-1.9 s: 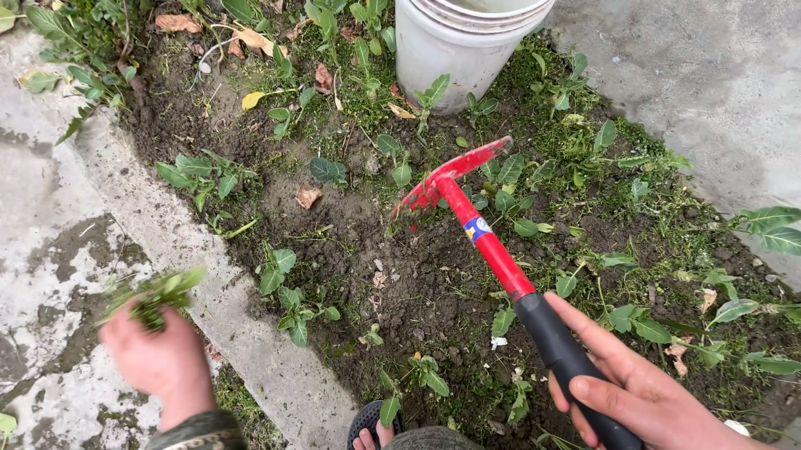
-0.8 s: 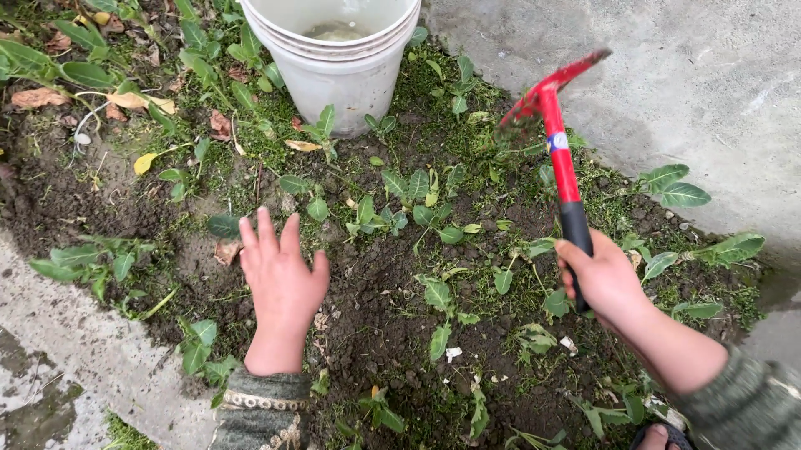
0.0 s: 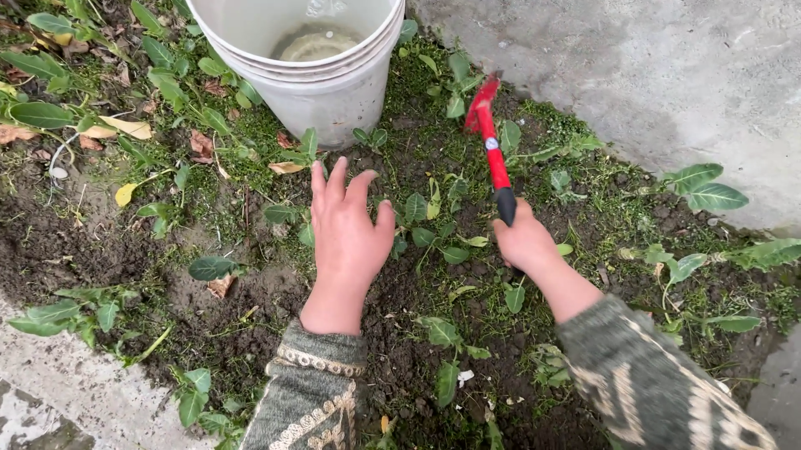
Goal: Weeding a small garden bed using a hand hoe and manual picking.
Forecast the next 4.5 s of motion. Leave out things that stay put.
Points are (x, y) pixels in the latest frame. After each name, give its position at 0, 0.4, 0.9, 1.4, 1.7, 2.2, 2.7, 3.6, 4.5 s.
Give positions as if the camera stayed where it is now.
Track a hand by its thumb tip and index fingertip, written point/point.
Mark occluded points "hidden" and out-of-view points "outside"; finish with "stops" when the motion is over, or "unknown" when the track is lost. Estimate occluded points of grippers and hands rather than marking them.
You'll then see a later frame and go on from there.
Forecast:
red hand hoe with black grip: (493, 153) (508, 135) (488, 153) (485, 180) (505, 180) (490, 152) (502, 204) (464, 163) (520, 247)
left hand: (384, 207)/(370, 177) (377, 209)/(364, 182) (376, 210)/(365, 182) (380, 210)/(370, 183) (379, 214)/(368, 188) (385, 216)/(377, 191) (393, 219)/(384, 193) (416, 224)/(407, 199) (424, 229)/(416, 203)
right hand: (495, 222)/(511, 208) (496, 217)/(520, 182) (485, 245)/(506, 202) (504, 256)/(504, 212) (523, 268)/(531, 223) (491, 219)/(504, 184) (530, 270)/(528, 232) (489, 234)/(488, 193) (560, 306)/(555, 271)

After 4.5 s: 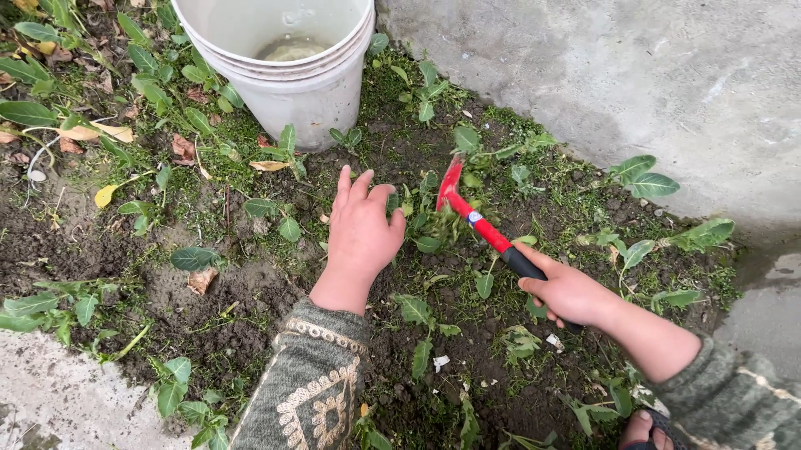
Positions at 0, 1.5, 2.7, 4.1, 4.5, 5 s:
red hand hoe with black grip: (488, 231) (507, 282) outside (80, 439) (291, 254) (631, 257)
left hand: (399, 215)/(391, 192) (356, 251)/(356, 225) outside (115, 441)/(132, 425) (316, 284)/(334, 277) (437, 241)/(442, 225)
right hand: (525, 281)/(521, 252) (578, 337)/(549, 295) (328, 433)/(298, 394) (391, 408)/(361, 359) (386, 387)/(375, 350) (727, 407)/(705, 358)

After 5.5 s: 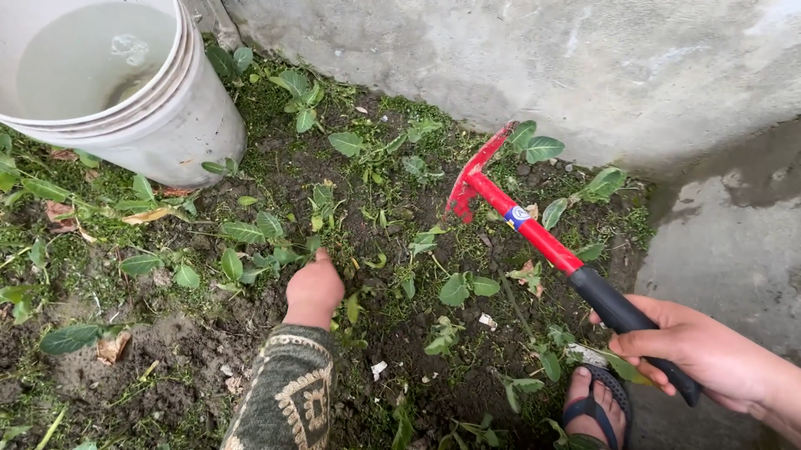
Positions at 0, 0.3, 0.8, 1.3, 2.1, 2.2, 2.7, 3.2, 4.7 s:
red hand hoe with black grip: (538, 235) (522, 248) (520, 263) (527, 257) (494, 267) (491, 272) (489, 288) (491, 293) (480, 278)
small handful of leafy weed sprigs: hidden hidden hidden hidden (334, 244) (328, 247) (347, 284) hidden (320, 244)
left hand: (318, 284)/(318, 248) (349, 263)/(330, 236) (362, 257)/(376, 246) (381, 293)/(393, 275) (326, 259)/(318, 240) (320, 261)/(315, 240) (349, 294)/(340, 293) (324, 303)/(345, 251) (318, 258)/(324, 241)
right hand: (610, 343)/(597, 336) (612, 352)/(588, 337) (617, 366)/(584, 333) (617, 358)/(594, 342) (583, 368)/(570, 356) (581, 375)/(559, 354) (590, 389)/(558, 366) (594, 388)/(570, 377) (572, 371)/(555, 356)

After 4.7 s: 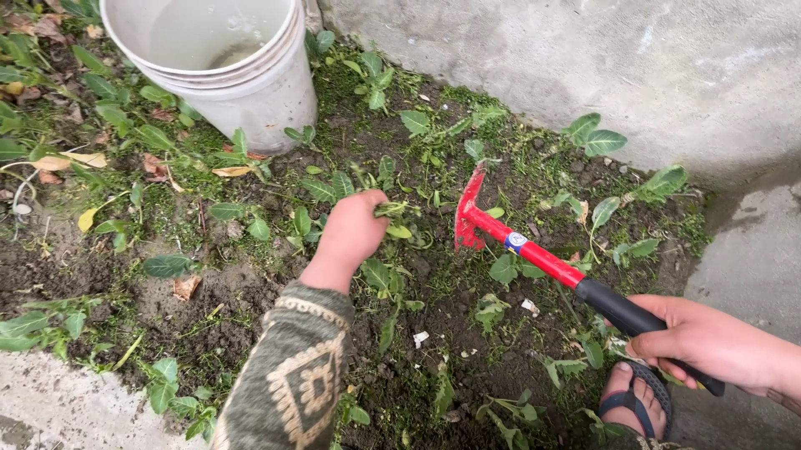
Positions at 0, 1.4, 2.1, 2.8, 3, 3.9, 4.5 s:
red hand hoe with black grip: (537, 255) (390, 296) (471, 213) (554, 196) (503, 189) (477, 178) (461, 183)
small handful of leafy weed sprigs: (388, 209) outside hidden hidden hidden hidden hidden
left hand: (386, 221)/(391, 207) outside (118, 340)/(72, 306) (388, 166)/(375, 143) (385, 176)/(376, 157) (376, 206)/(372, 192) (374, 220)/(371, 204)
right hand: (627, 348)/(608, 334) (506, 369)/(478, 346) (574, 330)/(539, 263) (608, 287)/(605, 270) (548, 273)/(548, 254) (527, 246)/(535, 222) (499, 227)/(496, 237)

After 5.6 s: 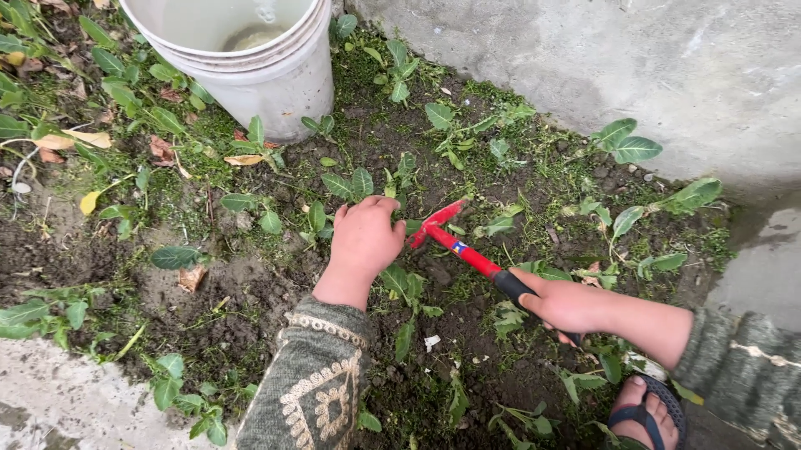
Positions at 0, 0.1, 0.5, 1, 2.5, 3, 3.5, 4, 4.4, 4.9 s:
red hand hoe with black grip: (473, 257) (475, 261) (519, 318) (499, 278) (589, 107) (519, 114) (544, 137) (551, 102) (570, 110) (552, 137)
left hand: (402, 224)/(397, 207) (408, 225)/(404, 208) (406, 225)/(403, 207) (425, 227)/(422, 205) (453, 193)/(448, 171) (449, 199)/(446, 182) (446, 200)/(442, 186) (454, 196)/(452, 179) (447, 200)/(445, 184) (448, 205)/(445, 189)
right hand: (527, 298)/(522, 277) (530, 304)/(522, 283) (605, 360)/(564, 323) (547, 363)/(521, 293) (619, 190)/(629, 194) (542, 172)/(562, 172) (564, 200)/(584, 202) (556, 183)/(574, 184) (583, 184)/(599, 185) (577, 193)/(591, 204)

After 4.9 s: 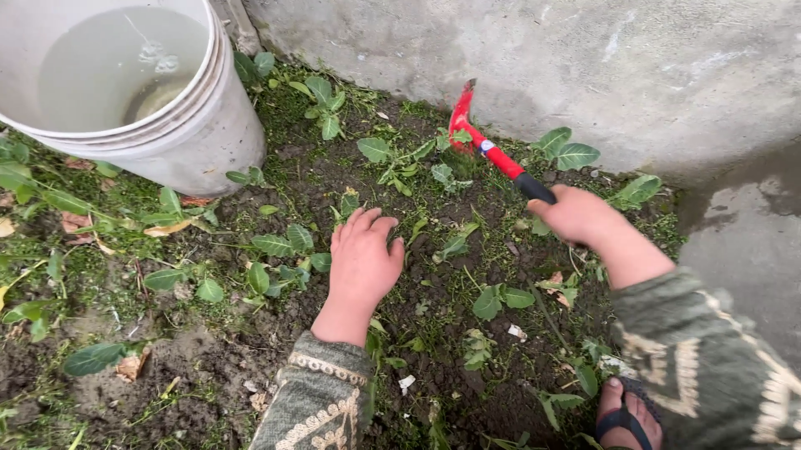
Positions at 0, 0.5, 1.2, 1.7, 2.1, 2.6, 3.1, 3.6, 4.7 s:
red hand hoe with black grip: (496, 154) (479, 173) (509, 195) (496, 173) (507, 169) (517, 205) (512, 233) (516, 159) (479, 159)
left hand: (399, 243)/(395, 225) (402, 245)/(398, 226) (396, 255)/(391, 237) (392, 258)/(387, 237) (400, 254)/(394, 233) (413, 247)/(408, 227) (436, 235)/(432, 219) (447, 233)/(444, 217) (423, 239)/(423, 224)
right hand: (528, 210)/(545, 215) (500, 238)/(519, 240) (556, 233)/(569, 232) (514, 226)/(521, 240) (548, 227)/(566, 240) (559, 244)/(579, 255) (542, 304)/(555, 310) (503, 239)/(522, 240) (475, 227)/(496, 229)

